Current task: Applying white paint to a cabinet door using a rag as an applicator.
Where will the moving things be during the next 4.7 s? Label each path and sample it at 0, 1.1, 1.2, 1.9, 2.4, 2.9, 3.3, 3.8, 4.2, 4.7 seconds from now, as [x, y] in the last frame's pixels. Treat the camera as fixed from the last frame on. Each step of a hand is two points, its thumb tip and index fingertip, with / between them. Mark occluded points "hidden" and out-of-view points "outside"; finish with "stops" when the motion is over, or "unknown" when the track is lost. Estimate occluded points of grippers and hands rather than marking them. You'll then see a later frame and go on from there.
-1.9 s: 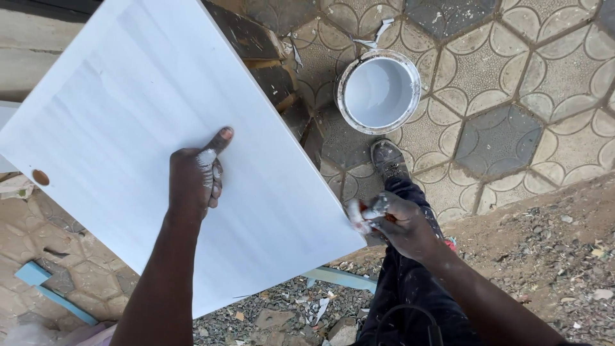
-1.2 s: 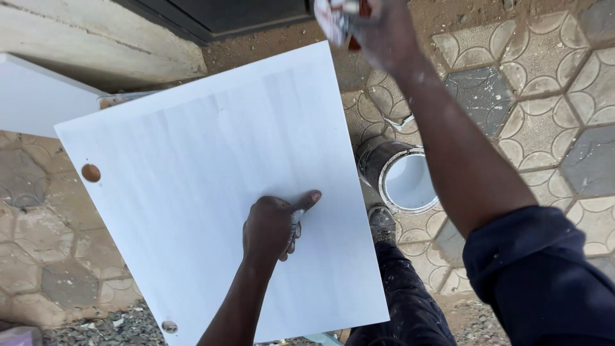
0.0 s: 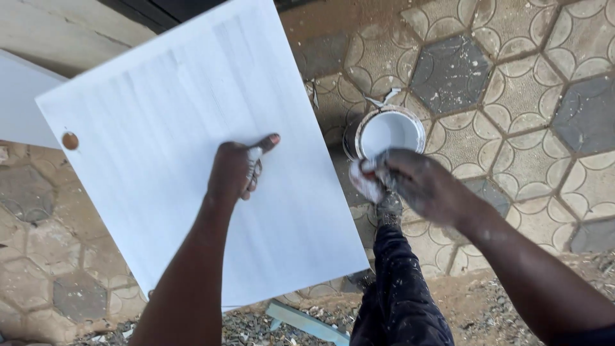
paint-soaked orange rag pad: [370, 180] [306, 50] [312, 63] [353, 171] [369, 189] [366, 164] [350, 160] [360, 165] [354, 151] [386, 165]
white cabinet door: [207, 159] [207, 159] [207, 159] [207, 159] [207, 159] [207, 159] [202, 157] [200, 161] [208, 161] [229, 157]
left hand: [268, 148]/[266, 171] [276, 125]/[258, 154] [277, 128]/[268, 154] [287, 137]/[269, 171] [290, 145]/[272, 177] [285, 141]/[270, 169] [294, 134]/[279, 166] [286, 158]/[287, 181] [286, 151]/[283, 172] [319, 163]/[315, 182]
right hand: [384, 180]/[378, 179] [306, 38]/[295, 31] [311, 50]/[300, 46] [357, 169]/[348, 169] [374, 187]/[360, 187] [371, 160]/[352, 154] [352, 160]/[340, 155] [368, 165]/[349, 161] [361, 145]/[343, 145] [392, 160]/[369, 159]

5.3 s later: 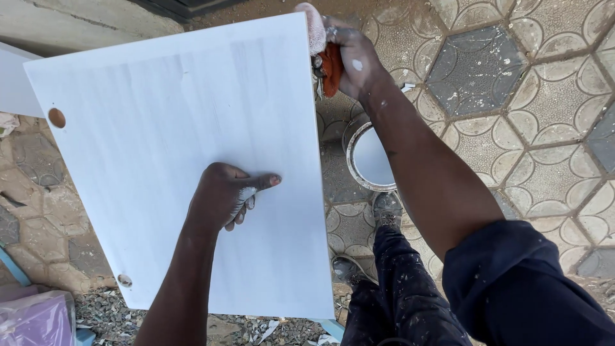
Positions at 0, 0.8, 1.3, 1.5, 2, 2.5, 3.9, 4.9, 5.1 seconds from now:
paint-soaked orange rag pad: [322, 50] [339, 249] [354, 318] [380, 253] [366, 144] [348, 245] [384, 325] [376, 252] [337, 254]
left hand: [281, 179]/[254, 204] [285, 187]/[260, 213] [285, 193]/[256, 218] [276, 190]/[256, 216] [268, 184]/[247, 217] [267, 186]/[246, 215] outside [186, 259]/[173, 246] [142, 270]/[111, 270]
right hand: [324, 43]/[307, 25] [334, 243]/[322, 232] [355, 307]/[346, 302] [383, 248]/[379, 239] [369, 137]/[368, 127] [341, 232]/[331, 228] [392, 324]/[388, 304] [382, 245]/[374, 227] [341, 247]/[336, 229]

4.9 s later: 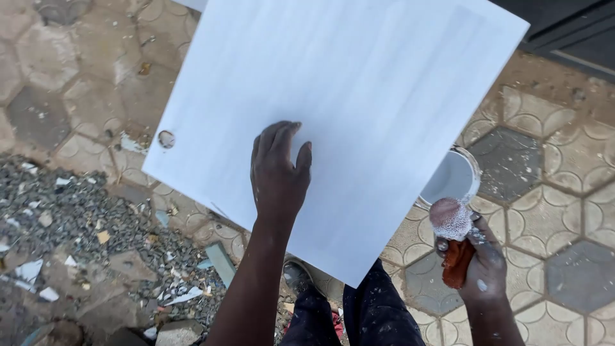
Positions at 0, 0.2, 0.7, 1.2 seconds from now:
paint-soaked orange rag pad: [454, 238] [423, 223] [356, 250] [319, 132]
left hand: [302, 147]/[296, 127] [233, 134]/[206, 115] [215, 161]/[166, 146] [235, 155]/[167, 138]
right hand: [467, 234]/[462, 217] [437, 216]/[434, 201] [370, 242]/[371, 223] [334, 124]/[332, 111]

